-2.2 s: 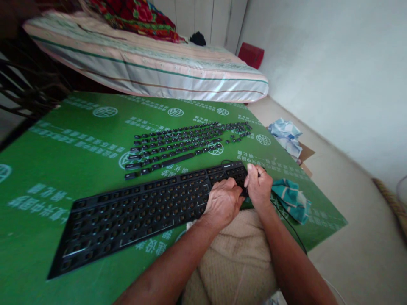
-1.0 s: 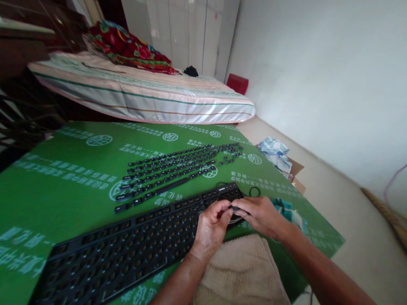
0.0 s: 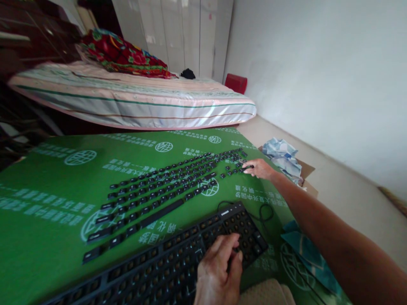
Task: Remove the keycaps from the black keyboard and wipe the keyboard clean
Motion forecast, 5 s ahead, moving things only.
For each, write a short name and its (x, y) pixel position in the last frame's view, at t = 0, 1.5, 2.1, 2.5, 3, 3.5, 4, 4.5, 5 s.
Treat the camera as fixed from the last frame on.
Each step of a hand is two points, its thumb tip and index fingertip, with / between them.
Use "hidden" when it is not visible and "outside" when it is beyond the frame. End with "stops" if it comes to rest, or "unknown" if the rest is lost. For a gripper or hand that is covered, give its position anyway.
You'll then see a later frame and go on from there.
wire keycap puller with black handle: (250, 167) (276, 213) (268, 239) (265, 244) (265, 244) (258, 232) (262, 238) (277, 234) (280, 235)
left hand: (236, 254)/(242, 238) (237, 249)/(244, 237) (239, 250)/(246, 239) (241, 253)/(249, 244) (243, 256)/(250, 246) (258, 251)/(258, 241) (259, 260)/(260, 248) stops
right hand: (245, 172)/(242, 169) (271, 198)/(268, 209) (261, 226)/(267, 240) (259, 232)/(267, 247) (261, 229)/(266, 243) (256, 226)/(263, 241) (258, 230)/(266, 243) (262, 239)/(269, 239) (269, 241)/(273, 234)

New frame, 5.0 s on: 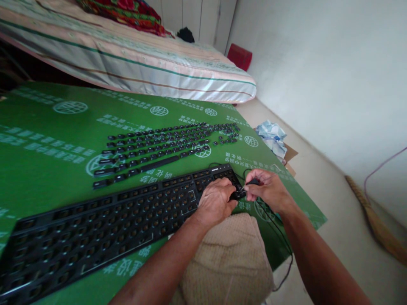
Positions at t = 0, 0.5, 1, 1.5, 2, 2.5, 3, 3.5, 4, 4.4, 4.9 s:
wire keycap puller with black handle: (252, 183) (251, 186) (249, 186) (250, 189) (253, 189) (254, 192) (255, 187) (254, 194) (260, 179) (249, 190) (242, 185)
black keycap: (237, 195) (237, 195) (237, 195) (237, 195) (237, 194) (237, 193) (236, 191) (230, 188) (231, 182) (233, 182) (231, 178)
left hand: (235, 203)/(237, 195) (235, 201)/(237, 196) (235, 201)/(235, 197) (236, 202)/(235, 197) (239, 196)/(235, 197) (238, 197)/(238, 197) (236, 193)/(236, 195) (233, 189)/(238, 189) (234, 187)/(235, 180) (235, 187)/(235, 182) (229, 182)/(232, 176)
right hand: (243, 187)/(247, 184) (245, 195)/(245, 195) (240, 196)/(243, 195) (240, 192)/(242, 194) (243, 192)/(246, 191) (244, 193)/(247, 195) (240, 185)/(247, 190) (236, 189)/(244, 194) (249, 173)/(252, 184) (237, 191)/(233, 184) (230, 187)/(229, 182)

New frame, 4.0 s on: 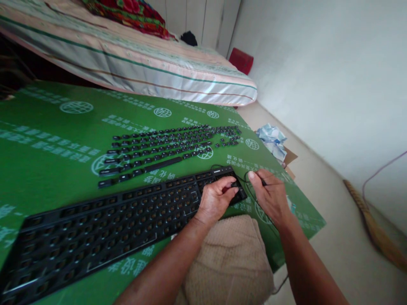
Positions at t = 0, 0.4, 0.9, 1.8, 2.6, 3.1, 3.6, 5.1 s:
wire keycap puller with black handle: (262, 181) (251, 192) (244, 187) (239, 186) (248, 140) (242, 138) (242, 138) (259, 180)
black keycap: (234, 184) (236, 183) (234, 180) (230, 179) (243, 143) stops
left hand: (236, 189)/(237, 181) (237, 188)/(237, 183) (232, 183)/(234, 178) (228, 182)/(231, 177) (226, 182)/(227, 177) (227, 184)/(229, 179) (228, 185)/(231, 180) (230, 185)/(233, 178)
right hand: (251, 175)/(254, 186) (240, 192)/(235, 185) (233, 188)/(231, 184) (231, 185)/(228, 182) (241, 144)/(242, 145) (237, 142)/(237, 143) (237, 142)/(237, 143) (245, 186)/(246, 186)

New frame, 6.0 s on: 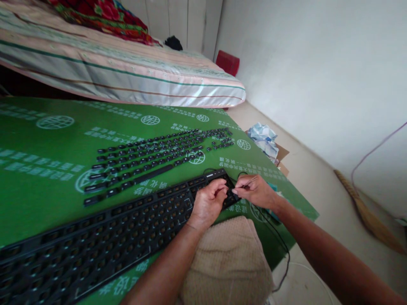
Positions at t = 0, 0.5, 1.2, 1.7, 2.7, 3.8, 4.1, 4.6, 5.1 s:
wire keycap puller with black handle: (245, 187) (249, 185) (247, 190) (249, 192) (250, 187) (234, 190) (233, 185) (240, 138) (238, 139)
black keycap: (233, 195) (233, 195) (233, 195) (232, 193) (230, 190) (221, 181) (220, 177) (238, 143) (235, 144)
left hand: (225, 191)/(228, 183) (225, 191)/(229, 183) (231, 201)/(236, 194) (235, 199)/(236, 195) (230, 196)/(236, 193) (225, 185)/(224, 175) (222, 181)/(220, 172) (222, 188)/(222, 181) (220, 186)/(219, 178)
right hand: (235, 190)/(240, 196) (236, 188)/(241, 193) (238, 189)/(242, 190) (240, 190)/(243, 194) (235, 183)/(243, 188) (226, 192)/(223, 186) (226, 185)/(223, 184) (235, 143)/(236, 143) (233, 143)/(234, 144)

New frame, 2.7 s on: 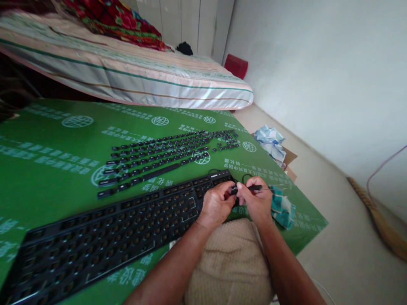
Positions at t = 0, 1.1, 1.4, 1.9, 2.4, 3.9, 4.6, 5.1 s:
wire keycap puller with black handle: (254, 188) (238, 191) (237, 185) (246, 140) stops
black keycap: (233, 191) (225, 181) (224, 176) (243, 144) (240, 145) stops
left hand: (233, 197)/(240, 194) (229, 185)/(228, 176) (226, 181)/(224, 173) (225, 188)/(226, 181) (224, 186)/(223, 179) (218, 179)/(216, 174) stops
right hand: (238, 184)/(247, 189) (229, 192)/(226, 186) (230, 186)/(226, 185) (240, 144)/(242, 145) stops

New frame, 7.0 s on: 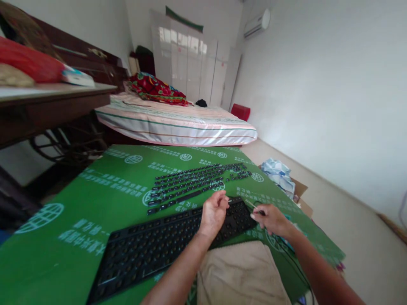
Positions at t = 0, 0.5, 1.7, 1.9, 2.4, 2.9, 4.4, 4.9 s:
black keyboard: (178, 236) (189, 233) (185, 240) (186, 238) (183, 237) hidden hidden (184, 244)
wire keycap puller with black handle: (258, 210) (253, 214) (246, 220) (250, 221) (256, 208) (256, 197) (255, 205) (255, 205)
teal and white checked cloth: (289, 231) (289, 231) (289, 231) (289, 231) (289, 231) (289, 231) (287, 218) (219, 220)
left hand: (227, 198)/(227, 193) (111, 252)/(113, 243) (85, 276)/(87, 267) (84, 276)/(87, 267) (84, 273)/(84, 266) unknown
right hand: (253, 215)/(253, 220) (250, 219)/(251, 220) (244, 223)/(248, 221) (247, 225)/(251, 222) (254, 211)/(255, 214) (254, 198)/(257, 200) (294, 223)/(291, 218) (229, 233)/(220, 224)

